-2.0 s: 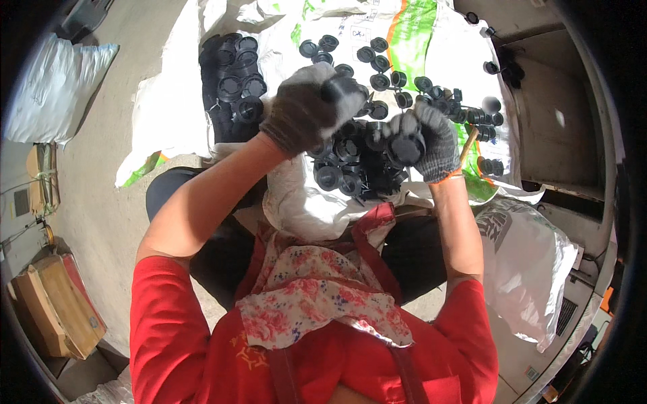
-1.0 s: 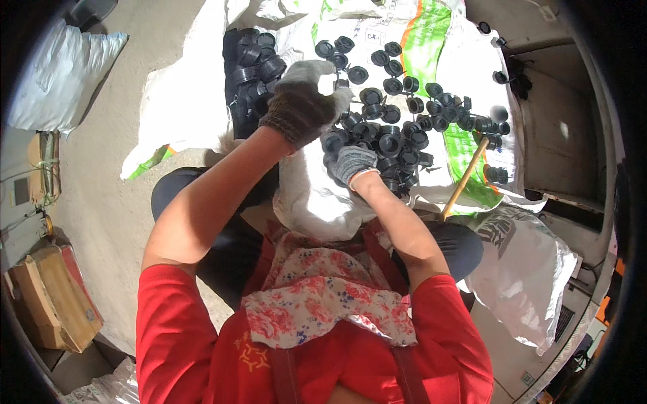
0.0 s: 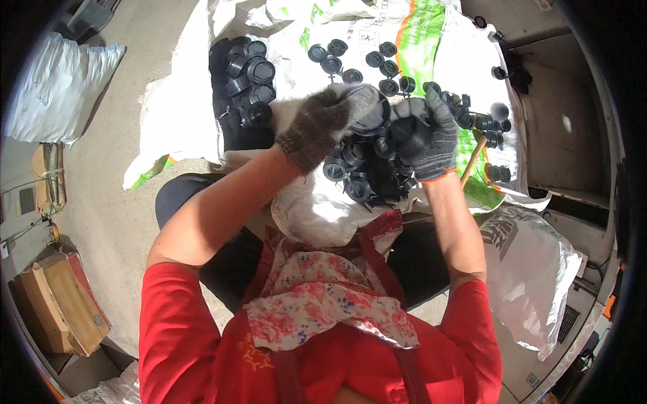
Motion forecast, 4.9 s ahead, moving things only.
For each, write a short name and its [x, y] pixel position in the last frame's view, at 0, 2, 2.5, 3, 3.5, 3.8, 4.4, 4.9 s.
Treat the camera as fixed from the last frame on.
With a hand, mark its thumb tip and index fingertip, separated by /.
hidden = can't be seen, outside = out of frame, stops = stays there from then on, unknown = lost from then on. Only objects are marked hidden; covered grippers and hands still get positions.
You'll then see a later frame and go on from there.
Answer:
black plastic cap: hidden hidden hidden [339, 108] [367, 161] [366, 128] hidden hidden
left hand: [370, 124]/[376, 97] [394, 140]/[380, 105] [333, 129]/[327, 90] [348, 124]/[339, 112] [376, 150]/[372, 147] [371, 144]/[371, 118] [345, 120]/[348, 96] [358, 122]/[336, 86]
right hand: [435, 95]/[423, 115] [388, 106]/[387, 86] [358, 161]/[362, 139] [385, 169]/[390, 104] [374, 148]/[371, 124] [413, 140]/[412, 157] [380, 105]/[383, 84] [383, 153]/[380, 141]

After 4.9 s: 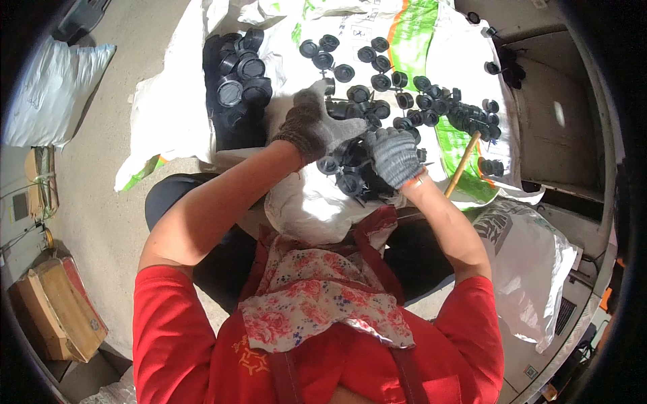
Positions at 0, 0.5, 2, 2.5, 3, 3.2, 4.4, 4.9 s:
black plastic cap: hidden hidden hidden [345, 137] [361, 107] [364, 118] hidden hidden
black threaded plastic spout: hidden hidden hidden hidden [418, 149] [386, 134] hidden hidden
black plastic cap: hidden hidden hidden hidden hidden hidden [334, 127] [356, 156]
left hand: [353, 119]/[331, 82] [379, 127]/[381, 117] [333, 108]/[311, 70] [353, 123]/[362, 136] [359, 107]/[361, 101] [352, 89]/[390, 104] [339, 131]/[344, 118] [351, 147]/[364, 139]
right hand: [377, 149]/[374, 137] [371, 147]/[382, 111] [339, 179]/[350, 165] [370, 145]/[367, 124] [416, 118]/[415, 121] [390, 107]/[392, 99] [357, 146]/[381, 100] [370, 157]/[367, 120]

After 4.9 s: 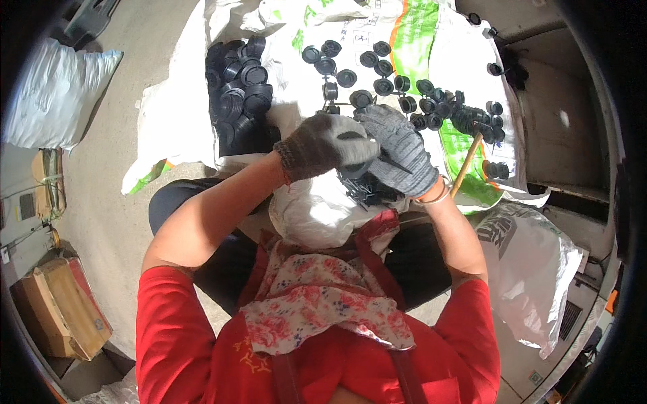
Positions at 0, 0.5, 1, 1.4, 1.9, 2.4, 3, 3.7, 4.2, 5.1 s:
white woven sack: [187, 98] [187, 98] [187, 98] [187, 98] [187, 98] [187, 98] [187, 98] [187, 98] [187, 98] [136, 55]
black plastic cap: [354, 160] [346, 127] [343, 107] hidden hidden hidden hidden hidden hidden hidden
black plastic cap: hidden hidden hidden hidden [347, 127] [363, 146] [363, 156] [317, 97] hidden hidden
left hand: [349, 150]/[362, 142] [338, 127]/[350, 106] [353, 118]/[358, 99] [265, 71]/[260, 56] [330, 125]/[326, 111] [375, 160]/[379, 128] [359, 167]/[367, 130] [324, 108]/[319, 73] [218, 70]/[171, 49] [70, 51]/[63, 52]
right hand: [367, 160]/[362, 123] [383, 133]/[381, 124] [356, 89]/[357, 72] [370, 107]/[371, 90] [372, 141]/[374, 117] [354, 167]/[361, 136] [368, 171]/[373, 164] [330, 64]/[328, 49] [285, 88]/[308, 93] [220, 14]/[232, 17]

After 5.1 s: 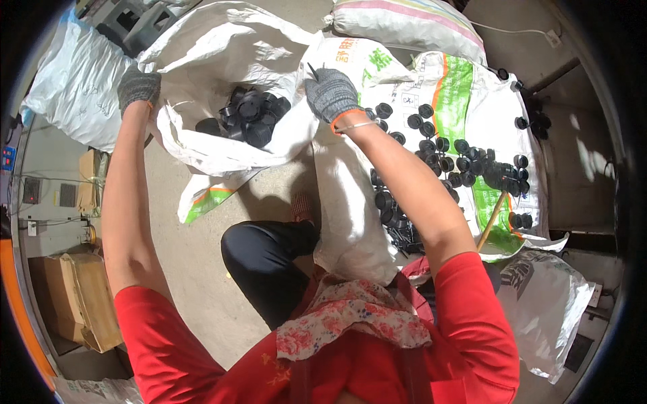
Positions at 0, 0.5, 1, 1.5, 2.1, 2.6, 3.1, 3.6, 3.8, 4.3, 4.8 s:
white woven sack: [231, 101] [202, 85] [312, 147] [296, 161] [294, 128] [287, 122] [286, 143] [346, 132] [346, 132] [290, 120] [306, 127]
cluster of black caps on sprue: [377, 115] [377, 115] [377, 115] [377, 115] [377, 115] [377, 115] [371, 137] hidden hidden hidden hidden
black plastic cap: hidden hidden hidden hidden hidden hidden hidden [406, 161] [416, 180] [343, 118] [372, 136]
left hand: [154, 71]/[144, 68] [122, 55]/[109, 54] [317, 153]/[343, 125] [296, 119]/[283, 138] [329, 77]/[324, 70] [326, 109]/[321, 99] [293, 222]/[272, 214] [433, 256]/[447, 229] [453, 313]/[470, 273] [244, 115]/[256, 116] [314, 107]/[305, 96]
right hand: [305, 80]/[313, 83] [309, 66]/[318, 69] [351, 146]/[356, 146] [350, 182]/[353, 176] [388, 149]/[386, 136] [392, 169]/[391, 159] [375, 143]/[375, 139] [420, 172]/[419, 170] [429, 197]/[427, 200] [347, 133]/[347, 138] [379, 164]/[377, 159]

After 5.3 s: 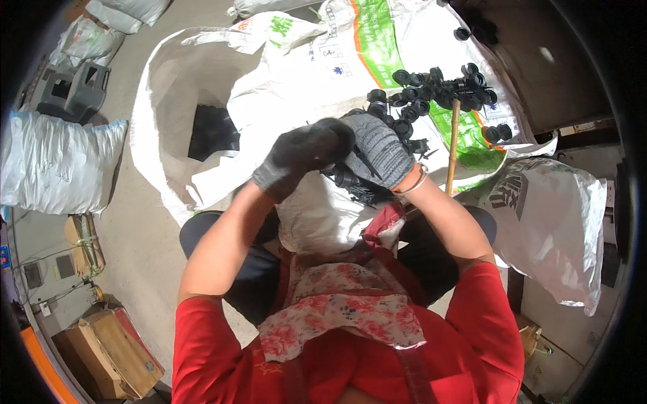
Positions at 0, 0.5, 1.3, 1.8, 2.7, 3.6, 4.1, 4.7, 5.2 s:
black plastic cap: [332, 139] [325, 156] [241, 101] hidden hidden hidden hidden hidden hidden
black plastic cap: hidden hidden hidden [340, 129] [337, 143] [228, 108] hidden hidden hidden
black threaded plastic spout: hidden hidden hidden [372, 145] [371, 147] [235, 117] hidden hidden hidden
black plastic cap: hidden hidden hidden hidden hidden hidden [350, 137] [353, 123] [343, 143]
left hand: [326, 131]/[339, 132] [335, 167]/[331, 149] [274, 113]/[255, 91] [332, 132]/[336, 134] [343, 152]/[338, 136] [311, 125]/[304, 109] [350, 150]/[338, 138] [335, 113]/[354, 143] [335, 138]/[335, 120]
right hand: [342, 155]/[341, 123] [352, 155]/[348, 146] [380, 122]/[398, 109] [369, 153]/[373, 130] [371, 127]/[359, 125] [386, 164]/[373, 151] [357, 144]/[353, 114] [359, 140]/[355, 120] [360, 148]/[357, 149]

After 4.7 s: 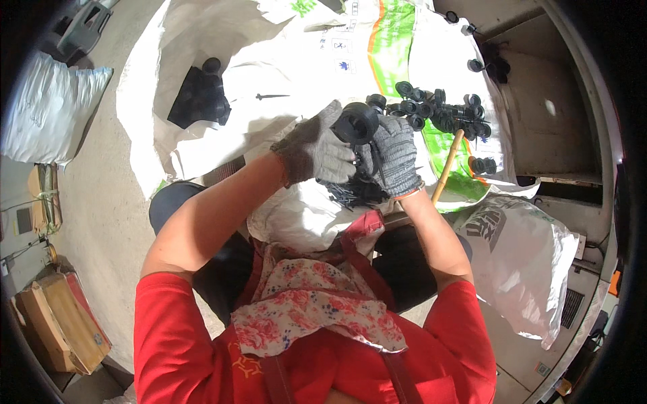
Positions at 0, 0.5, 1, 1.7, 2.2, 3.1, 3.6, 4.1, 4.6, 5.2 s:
black plastic cap: [357, 123] [349, 143] [316, 81] hidden hidden hidden hidden hidden hidden hidden
black plastic cap: hidden hidden hidden hidden hidden [332, 146] [345, 158] [348, 111] hidden hidden
left hand: [343, 108]/[349, 143] [343, 136]/[349, 117] [320, 108]/[316, 80] [225, 69]/[202, 54] [275, 92]/[256, 69] [342, 151]/[345, 129] [346, 164]/[349, 132] [335, 96]/[355, 97] [295, 93]/[273, 63] [340, 130]/[328, 121]
right hand: [361, 143]/[362, 122] [364, 152]/[359, 152] [325, 66]/[327, 48] [279, 90]/[287, 87] [347, 129]/[349, 113] [348, 158]/[350, 127] [363, 168]/[362, 159] [377, 81]/[364, 71] [333, 144]/[349, 131] [360, 162]/[368, 144]

